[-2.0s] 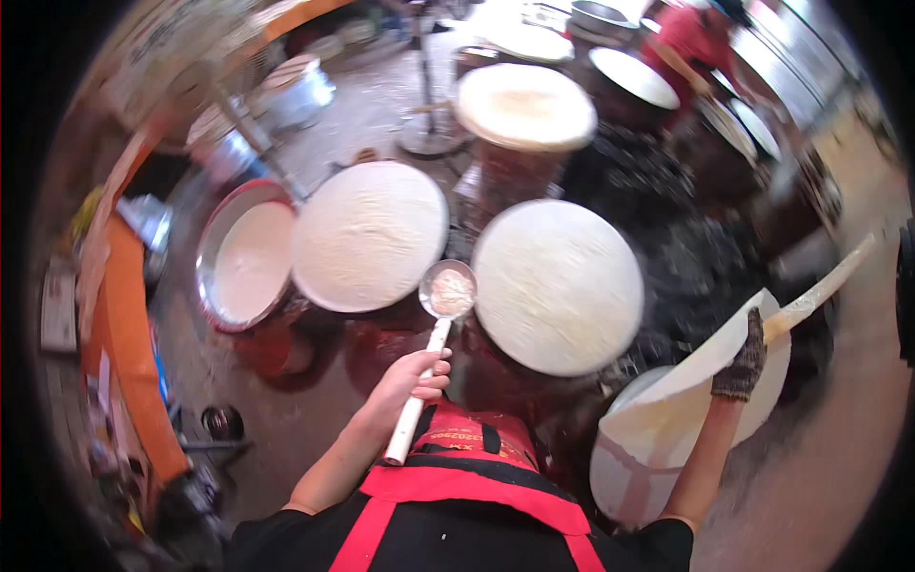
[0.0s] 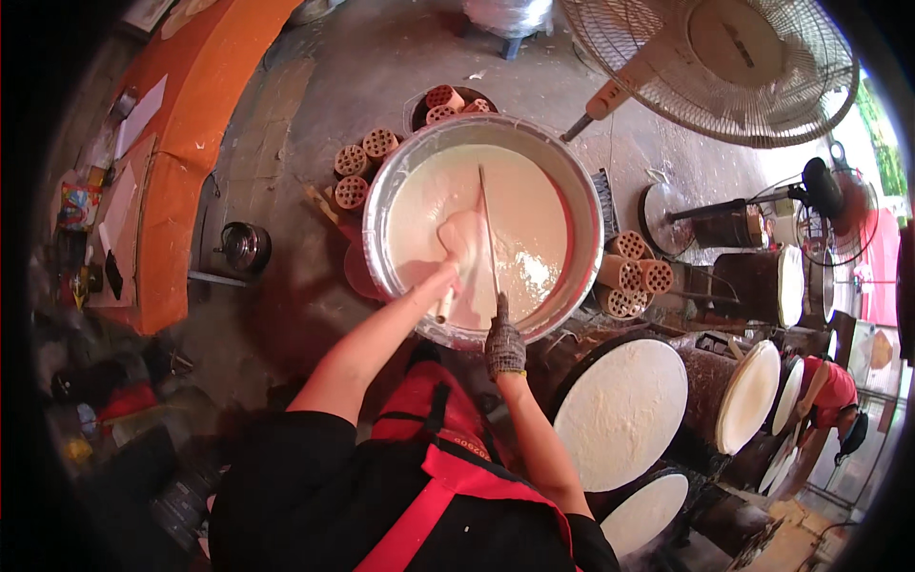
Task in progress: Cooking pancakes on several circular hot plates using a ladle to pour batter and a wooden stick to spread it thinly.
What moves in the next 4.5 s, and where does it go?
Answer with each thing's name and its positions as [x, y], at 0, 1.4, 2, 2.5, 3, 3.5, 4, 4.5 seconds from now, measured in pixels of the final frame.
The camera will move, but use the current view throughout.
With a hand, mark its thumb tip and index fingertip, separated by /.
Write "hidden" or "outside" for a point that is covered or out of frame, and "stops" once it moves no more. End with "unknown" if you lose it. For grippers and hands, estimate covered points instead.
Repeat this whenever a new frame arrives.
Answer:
metal ladle with white handle: [456, 265] [436, 332] outside outside outside outside outside outside
long flat wooden stick: [490, 250] [579, 474] outside outside outside outside outside outside
left hand: [459, 267]/[462, 274] [419, 342]/[423, 345] outside outside outside outside outside outside
right hand: [497, 328]/[507, 297] [522, 516]/[555, 514] outside outside outside outside outside outside

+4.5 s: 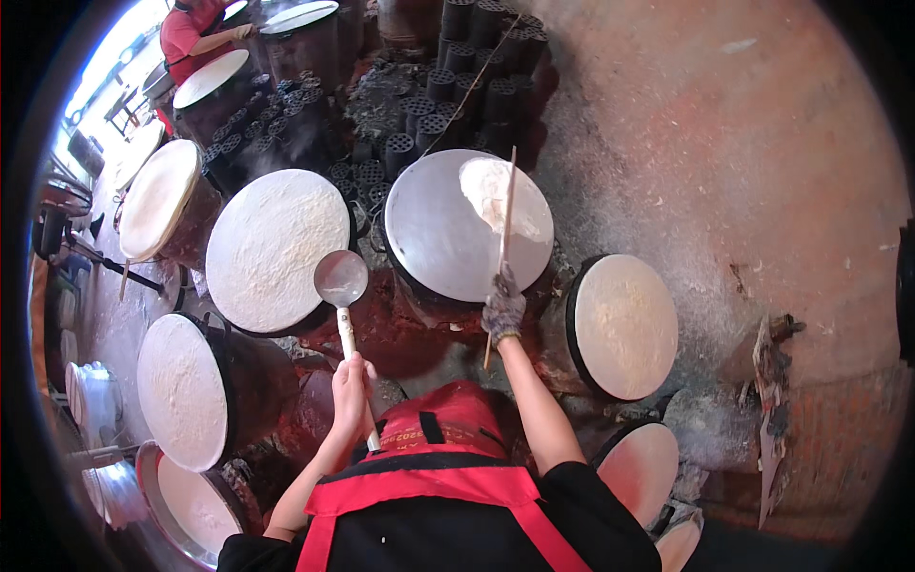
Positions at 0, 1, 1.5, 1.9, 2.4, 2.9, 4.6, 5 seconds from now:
metal ladle with white handle: [346, 329] [391, 353] [407, 369] [397, 360] [339, 358] [271, 438] [429, 358] [430, 356]
long flat wooden stick: [503, 255] [538, 251] [531, 230] [519, 265] [516, 297] [375, 240] [510, 243] [507, 267]
left hand: [358, 353]/[368, 374] [401, 362]/[424, 372] [442, 375]/[442, 375] [413, 367]/[425, 380] [364, 388]/[367, 385] [291, 458]/[303, 469] [423, 378]/[430, 376] [431, 372]/[439, 377]
right hand: [497, 280]/[501, 269] [538, 270]/[525, 257] [535, 248]/[526, 234] [558, 298]/[550, 283] [529, 378]/[513, 357] [359, 256]/[358, 261] [512, 265]/[507, 267] [520, 314]/[517, 294]

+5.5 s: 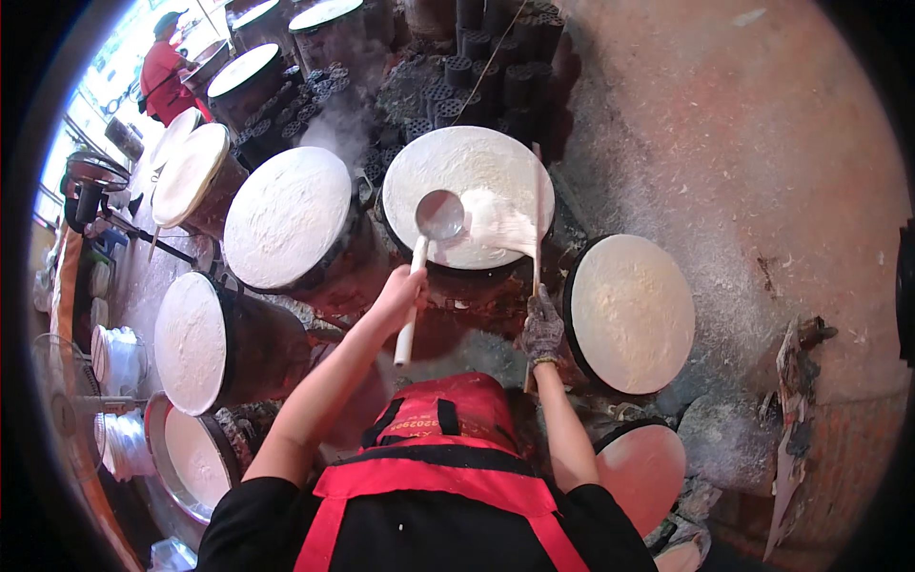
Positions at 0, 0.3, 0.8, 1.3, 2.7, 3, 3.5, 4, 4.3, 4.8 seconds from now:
metal ladle with white handle: [420, 257] [459, 256] [406, 308] [278, 430] [144, 411] [127, 375] [140, 333] [149, 317] [133, 394] [191, 463]
long flat wooden stick: [538, 260] [486, 262] [458, 271] [314, 289] [224, 37] [251, 118] [216, 143] [228, 304] [211, 330] [195, 346]
large thin round pancake: [190, 342] [190, 342] [190, 342] [190, 342] [182, 145] [193, 172] stops
left hand: [426, 267]/[429, 278] [469, 263]/[469, 268] [411, 310]/[415, 318] [287, 433]/[292, 435] [147, 424]/[148, 410] [127, 388]/[130, 374] [142, 340]/[149, 338] [159, 338]/[154, 335] [144, 405]/[138, 394] [192, 467]/[202, 474]
right hand: [531, 303]/[542, 285] [493, 311]/[494, 289] [498, 343]/[499, 324] [369, 341]/[371, 332] [227, 100]/[236, 95] [244, 145]/[251, 149] [223, 167]/[223, 178] [258, 352]/[258, 330] [224, 352]/[227, 337] [206, 357]/[208, 344]

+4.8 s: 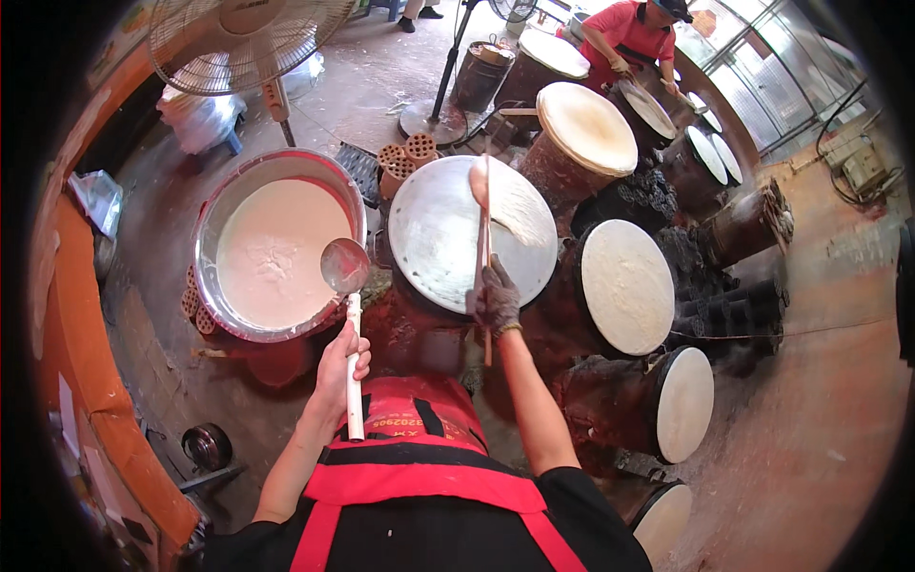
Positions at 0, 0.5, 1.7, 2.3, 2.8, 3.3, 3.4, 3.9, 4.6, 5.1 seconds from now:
metal ladle with white handle: [353, 317] [377, 328] [424, 425] [401, 403] [318, 402] [279, 446] [281, 436] [314, 415] [393, 382] [418, 378]
long flat wooden stick: [485, 246] [479, 245] [492, 249] [535, 258] [473, 299] [405, 280] [421, 299] [438, 302] [516, 291] [538, 254]
left hand: [348, 322]/[354, 344] [388, 336]/[402, 327] [430, 415]/[429, 411] [406, 391]/[409, 386] [334, 407]/[338, 406] [286, 448]/[300, 440] [291, 442]/[298, 429] [333, 422]/[341, 426] [416, 394]/[424, 387] [428, 390]/[447, 391]
right hand: [490, 274]/[494, 262] [495, 277]/[496, 263] [541, 265]/[529, 257] [551, 292]/[546, 281] [451, 355]/[455, 334] [395, 298]/[387, 302] [416, 322]/[407, 326] [434, 337]/[431, 336] [515, 330]/[509, 333] [536, 289]/[535, 275]

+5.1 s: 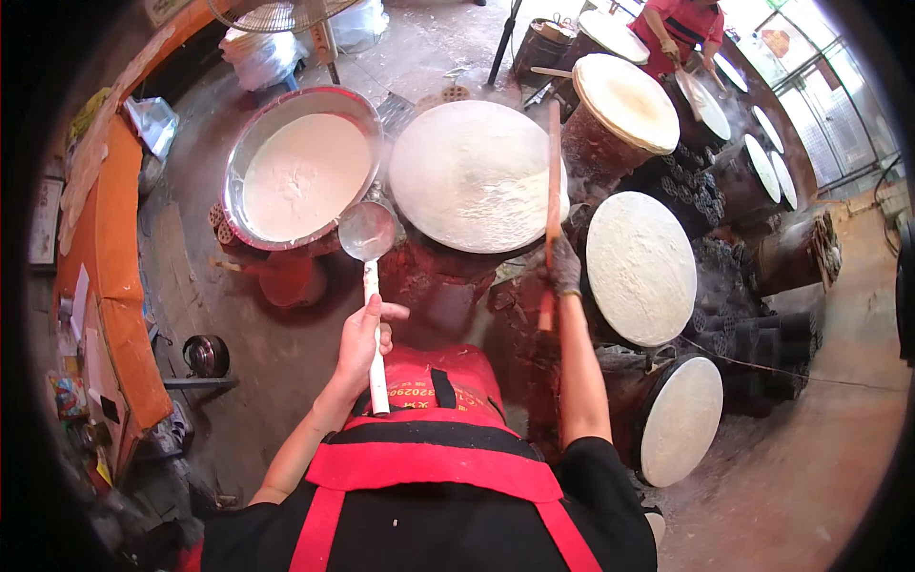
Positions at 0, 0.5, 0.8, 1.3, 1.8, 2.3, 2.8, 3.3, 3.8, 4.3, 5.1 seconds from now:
metal ladle with white handle: [372, 286] [371, 251] [361, 253] [389, 257] [435, 222] [318, 258] [354, 264] [496, 472] [563, 531] outside outside
long flat wooden stick: [553, 214] [504, 218] [523, 240] [487, 227] [458, 224] [458, 230] [514, 308] [514, 551] outside outside outside
large thin round pancake: outside outside outside outside outside outside outside outside outside outside [317, 563]
left hand: [376, 299]/[400, 311] [372, 269]/[385, 272] [366, 272]/[373, 275] [395, 267]/[396, 273] [448, 228]/[446, 232] [325, 270]/[322, 273] [352, 283]/[347, 283] [497, 465]/[490, 473] [563, 528]/[557, 531] outside outside
right hand: [544, 250]/[547, 237] [494, 259]/[503, 243] [499, 275]/[508, 267] [501, 298]/[508, 283] [459, 303]/[463, 286] [459, 286]/[470, 273] [444, 363]/[471, 362] [449, 535]/[449, 538] outside [348, 558]/[340, 554] outside

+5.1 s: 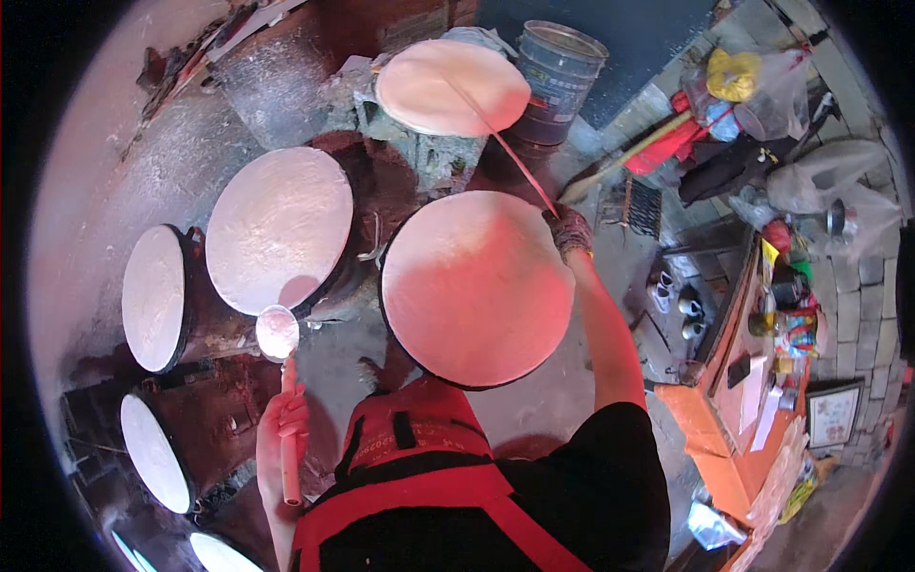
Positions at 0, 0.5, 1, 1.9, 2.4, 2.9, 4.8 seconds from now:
metal ladle with white handle: [289, 380] [290, 370] [264, 263] [272, 386] outside outside outside
long flat wooden stick: [512, 154] [532, 98] outside [253, 196] [357, 559] outside [477, 421]
large thin round pancake: [478, 287] [489, 271] [501, 34] [438, 91] stops
left hand: [282, 392]/[295, 385] [292, 381]/[301, 374] [263, 280]/[274, 276] [276, 399]/[285, 386] outside outside outside
right hand: [546, 214]/[554, 210] [556, 182]/[561, 185] [537, 30]/[542, 19] [326, 222]/[327, 210] [404, 521]/[405, 519] outside [566, 421]/[554, 417]

